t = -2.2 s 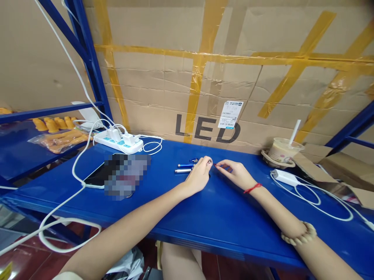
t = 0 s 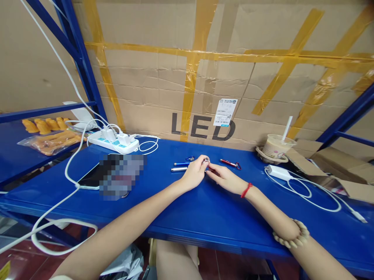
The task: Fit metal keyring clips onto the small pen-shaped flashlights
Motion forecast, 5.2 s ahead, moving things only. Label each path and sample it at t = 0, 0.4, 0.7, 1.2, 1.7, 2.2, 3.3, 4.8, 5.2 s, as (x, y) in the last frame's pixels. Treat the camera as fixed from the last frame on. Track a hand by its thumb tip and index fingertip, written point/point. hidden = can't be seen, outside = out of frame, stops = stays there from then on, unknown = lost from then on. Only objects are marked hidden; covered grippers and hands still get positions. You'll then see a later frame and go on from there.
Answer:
red pen-shaped flashlight: (206, 160) (202, 157) (204, 159) (205, 159) (205, 157) (210, 162) (209, 168) (209, 167) (206, 162)
red keyring clip with end cap: (216, 172) (216, 172) (216, 172) (216, 172) (217, 165) (213, 158) (213, 172) (214, 170) (234, 188)
left hand: (206, 162)/(210, 164) (203, 157)/(206, 158) (205, 160)/(209, 162) (206, 161)/(210, 162) (206, 158)/(209, 160) (212, 163)/(212, 170) (211, 170)/(213, 170) (216, 170)/(218, 166) (210, 164)/(214, 162)
right hand: (206, 172)/(201, 170) (208, 169)/(201, 163) (206, 173)/(203, 173) (207, 172)/(205, 175) (211, 164)/(208, 167) (217, 161)/(210, 154) (213, 169)/(214, 170) (214, 161)/(213, 173) (216, 161)/(214, 169)

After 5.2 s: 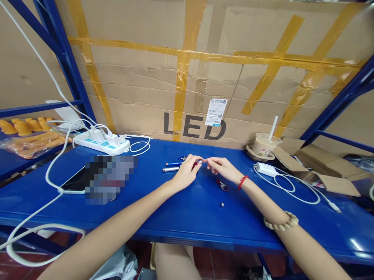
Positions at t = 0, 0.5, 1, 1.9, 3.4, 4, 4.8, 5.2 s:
red pen-shaped flashlight: (198, 162) (198, 160) (195, 161) (196, 162) (197, 160) hidden hidden (204, 166)
red keyring clip with end cap: (222, 185) (222, 185) (222, 185) (222, 185) (216, 162) (219, 158) (212, 159) (211, 165)
small silver button battery: (222, 205) (222, 205) (206, 171) hidden hidden hidden hidden hidden
right hand: (206, 161)/(205, 168) (225, 217)/(208, 204) (206, 177)/(205, 171) (213, 159)/(210, 156) (214, 153)/(212, 155) (211, 156)/(208, 153) (209, 161)/(207, 160) (209, 166)/(209, 168)

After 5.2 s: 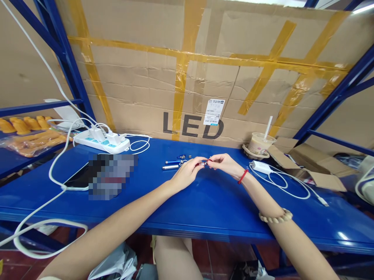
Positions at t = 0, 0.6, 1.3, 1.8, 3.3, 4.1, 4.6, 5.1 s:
red keyring clip with end cap: (209, 162) (205, 165) (205, 169) (204, 168) hidden hidden hidden hidden
left hand: (203, 165)/(209, 161) (201, 162)/(206, 163) (204, 167)/(204, 170) (203, 166)/(209, 163) (200, 173)/(199, 161) (185, 151)/(186, 153) (184, 151)/(186, 153) (185, 152)/(188, 155)
right hand: (206, 163)/(206, 165) (206, 163)/(205, 162) (206, 167)/(210, 170) (205, 164)/(210, 167) (195, 166)/(199, 178) (198, 163)/(196, 168) (199, 162)/(196, 167) (199, 164)/(198, 165)

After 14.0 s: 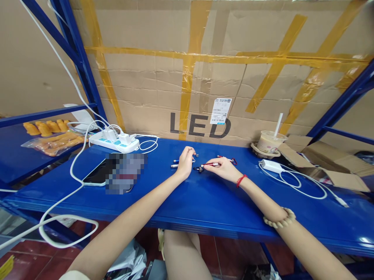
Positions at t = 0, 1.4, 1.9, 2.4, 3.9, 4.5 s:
red pen-shaped flashlight: (211, 165) (211, 163) (211, 164) (212, 164) (200, 153) (200, 153)
left hand: (192, 150)/(195, 154) (192, 150)/(195, 154) (192, 150)/(195, 154) (193, 151)/(195, 154) (202, 155)/(201, 154) (203, 152)/(200, 152)
right hand: (204, 166)/(202, 169) (205, 164)/(203, 166) (204, 165)/(203, 168) (204, 165)/(203, 168) (213, 155)/(208, 158) (212, 166)/(206, 164)

